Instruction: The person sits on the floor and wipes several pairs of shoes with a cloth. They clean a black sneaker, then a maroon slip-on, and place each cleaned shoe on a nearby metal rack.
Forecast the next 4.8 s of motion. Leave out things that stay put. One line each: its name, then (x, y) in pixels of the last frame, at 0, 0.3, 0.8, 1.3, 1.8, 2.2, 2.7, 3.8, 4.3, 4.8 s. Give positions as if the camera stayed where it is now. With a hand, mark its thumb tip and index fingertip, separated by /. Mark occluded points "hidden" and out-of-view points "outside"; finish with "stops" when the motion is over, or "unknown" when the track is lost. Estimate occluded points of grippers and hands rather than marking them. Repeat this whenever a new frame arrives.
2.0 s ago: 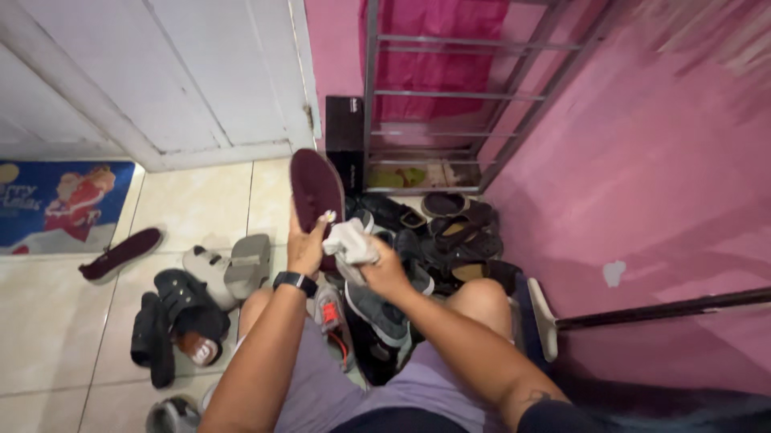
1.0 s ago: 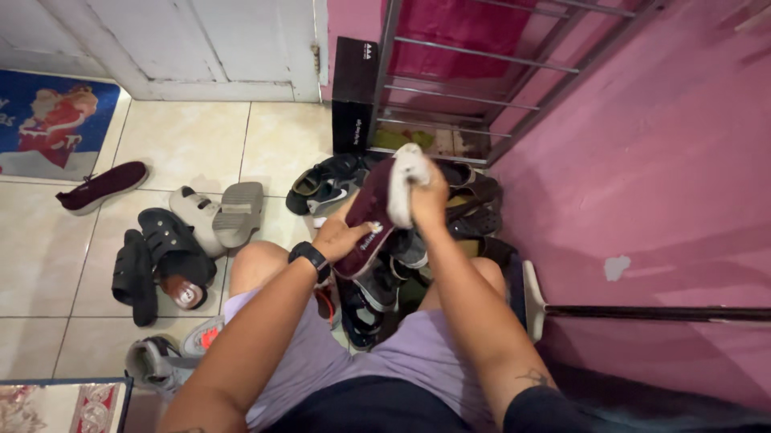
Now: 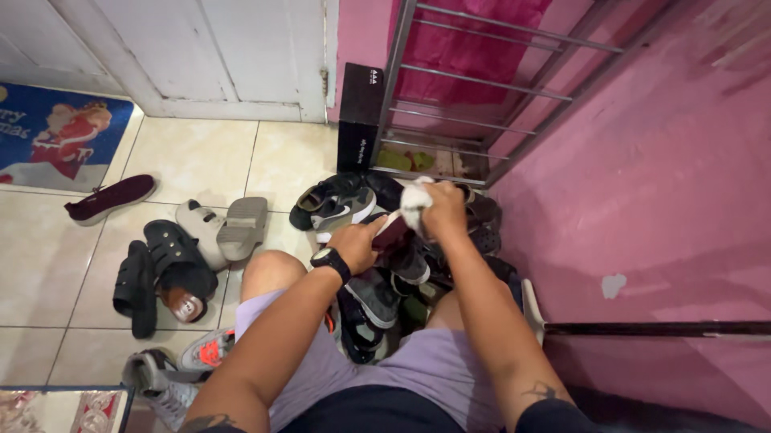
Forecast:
maroon slip-on shoe: (390, 231) (363, 233) (385, 221) (385, 221) (345, 189) (380, 215) (337, 193) (350, 197) (375, 244) (345, 211)
white cloth with blue patch: (416, 202) (382, 211) (448, 179) (425, 193) (377, 224) (420, 185) (393, 201) (398, 199) (413, 196) (366, 214)
left hand: (374, 250)/(384, 219) (363, 239)/(361, 233) (368, 239)/(371, 219) (378, 239)/(369, 218) (346, 195)/(343, 194) (379, 225)/(372, 217) (340, 197)/(334, 198) (351, 202)/(337, 197) (391, 239)/(377, 233) (335, 190)/(337, 199)
right hand: (421, 202)/(414, 185) (388, 237)/(373, 217) (452, 190)/(449, 167) (436, 194)/(436, 171) (373, 230)/(370, 211) (416, 194)/(423, 175) (400, 205)/(404, 187) (380, 216)/(396, 188) (410, 210)/(412, 187) (369, 228)/(371, 202)

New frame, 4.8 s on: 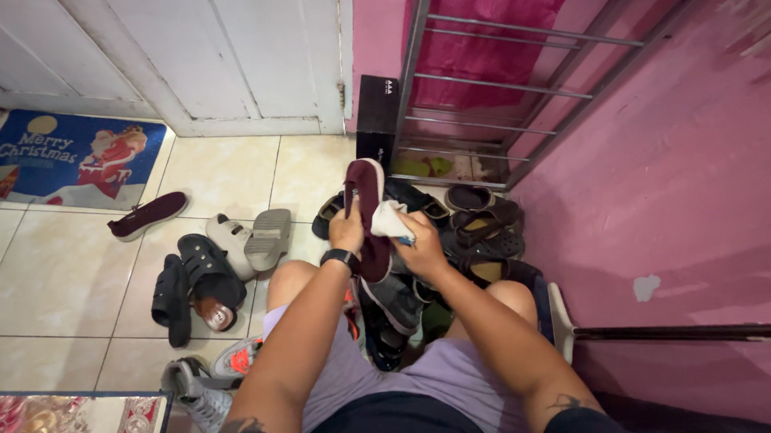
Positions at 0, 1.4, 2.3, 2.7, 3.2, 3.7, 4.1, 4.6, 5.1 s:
maroon slip-on shoe: (369, 219) (395, 247) (383, 233) (341, 207) (325, 199) (356, 209) (392, 238) (391, 230) (381, 214)
white cloth with blue patch: (390, 221) (438, 190) (400, 203) (409, 210) (386, 221) (401, 218) (415, 215) (443, 187) (445, 198)
left hand: (359, 198)/(362, 207) (393, 222)/(385, 230) (366, 203)/(367, 220) (317, 194)/(336, 199) (298, 193)/(316, 190) (334, 201)/(342, 199) (400, 247)/(387, 219) (388, 241)/(380, 227) (380, 222)/(370, 217)
right hand: (393, 236)/(395, 210) (440, 199)/(448, 181) (397, 219)/(403, 207) (413, 214)/(418, 205) (392, 249)/(392, 230) (385, 239)/(394, 217) (421, 235)/(422, 216) (441, 204)/(446, 177) (453, 202)/(448, 181)

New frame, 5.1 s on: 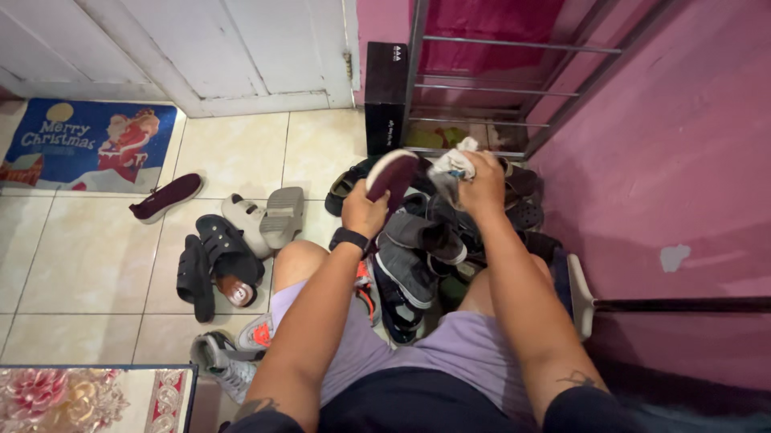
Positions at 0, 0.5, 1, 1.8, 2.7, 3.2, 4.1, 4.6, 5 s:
maroon slip-on shoe: (387, 186) (373, 190) (396, 203) (366, 185) (350, 180) (398, 217) (370, 194) (377, 194) (383, 203)
white cloth with blue patch: (453, 167) (407, 183) (422, 162) (400, 181) (390, 209) (452, 171) (418, 191) (416, 201) (422, 193)
left hand: (387, 196)/(376, 190) (373, 177)/(371, 171) (395, 191)/(396, 184) (365, 168)/(363, 160) (350, 164)/(350, 160) (412, 210)/(408, 198) (377, 183)/(370, 174) (384, 180)/(384, 175) (390, 188)/(390, 184)
right hand: (462, 171)/(456, 149) (404, 201)/(403, 186) (427, 178)/(432, 161) (407, 206)/(406, 178) (395, 226)/(384, 200) (456, 178)/(459, 149) (414, 176)/(429, 161) (414, 197)/(415, 181) (421, 188)/(421, 180)

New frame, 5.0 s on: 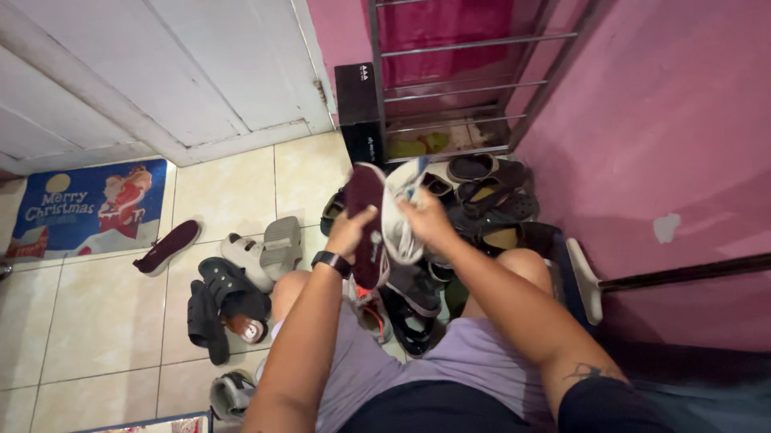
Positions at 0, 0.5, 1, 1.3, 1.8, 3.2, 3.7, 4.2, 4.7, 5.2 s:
maroon slip-on shoe: (367, 224) (371, 232) (370, 224) (324, 203) (323, 204) (370, 225) (376, 234) (377, 242) (346, 220) (359, 216)
white cloth with blue patch: (404, 208) (405, 202) (405, 208) (394, 237) (391, 229) (398, 214) (396, 187) (403, 200) (416, 200) (385, 218)
left hand: (372, 208)/(372, 204) (379, 215)/(380, 210) (374, 207)/(377, 199) (317, 189)/(316, 183) (314, 190)/(321, 187) (353, 204)/(356, 201) (367, 205)/(365, 204) (374, 215)/(371, 210) (344, 195)/(341, 187) (348, 188)/(348, 184)
right hand: (401, 204)/(402, 196) (402, 198)/(403, 189) (399, 200)/(400, 189) (382, 238)/(383, 227) (378, 232)/(381, 220) (391, 229)/(390, 214) (394, 204)/(394, 185) (404, 199)/(403, 178) (412, 197)/(411, 182) (381, 220)/(385, 201)

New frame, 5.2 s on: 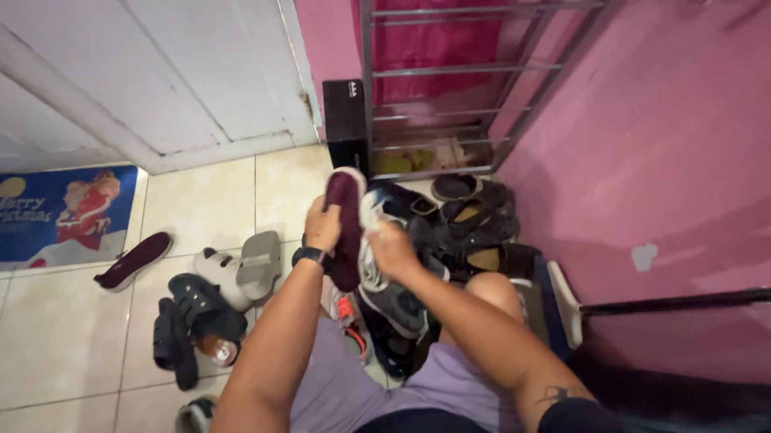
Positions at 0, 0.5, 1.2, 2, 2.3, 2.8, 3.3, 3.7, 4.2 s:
maroon slip-on shoe: (346, 229) (351, 245) (357, 248) (365, 240) (306, 208) (355, 232) (364, 247) (325, 222) (341, 225)
white cloth with blue patch: (372, 231) (387, 200) (391, 198) (391, 206) (384, 270) (366, 204) (388, 204) (376, 245) (384, 227)
left hand: (336, 201)/(336, 197) (348, 217)/(352, 210) (355, 229)/(353, 222) (351, 209)/(351, 208) (273, 192)/(284, 190) (338, 204)/(345, 206) (353, 207)/(365, 207) (296, 200)/(309, 198) (313, 204)/(292, 199)
right hand: (368, 232)/(372, 214) (385, 193)/(385, 182) (390, 202)/(388, 184) (386, 206)/(386, 191) (370, 256)/(367, 253) (372, 224)/(368, 204) (391, 210)/(390, 189) (372, 245)/(367, 225) (371, 239)/(378, 207)

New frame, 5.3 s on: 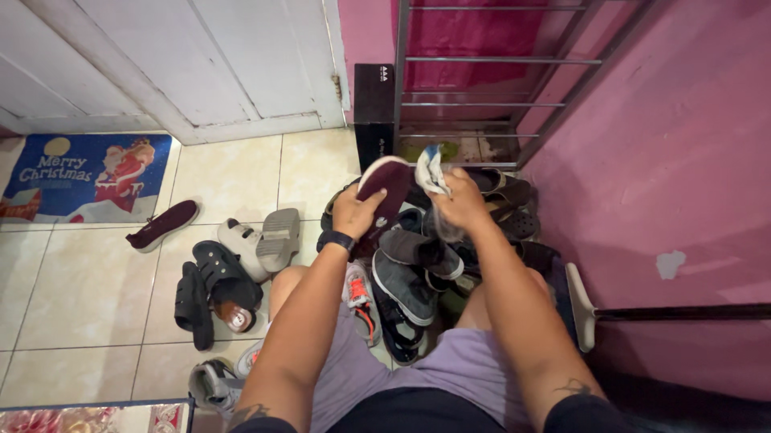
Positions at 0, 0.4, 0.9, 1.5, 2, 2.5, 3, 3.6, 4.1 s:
maroon slip-on shoe: (383, 198) (388, 203) (391, 215) (395, 227) (341, 184) (361, 196) (377, 220) (370, 218) (376, 208)
white cloth with blue patch: (432, 176) (416, 185) (431, 185) (436, 172) (397, 225) (390, 201) (407, 194) (395, 206) (413, 199)
left hand: (383, 191)/(378, 190) (395, 209)/(379, 212) (393, 191)/(390, 190) (398, 202)/(400, 202) (323, 160)/(329, 158) (350, 167)/(361, 168) (383, 187)/(399, 197) (375, 186)/(391, 198) (370, 179)/(375, 181)
right hand: (433, 190)/(431, 175) (422, 194)/(423, 170) (424, 187)/(428, 168) (427, 184)/(440, 155) (392, 228)/(388, 211) (396, 221)/(391, 200) (412, 206)/(405, 185) (408, 219)/(398, 198) (412, 217)/(409, 201)

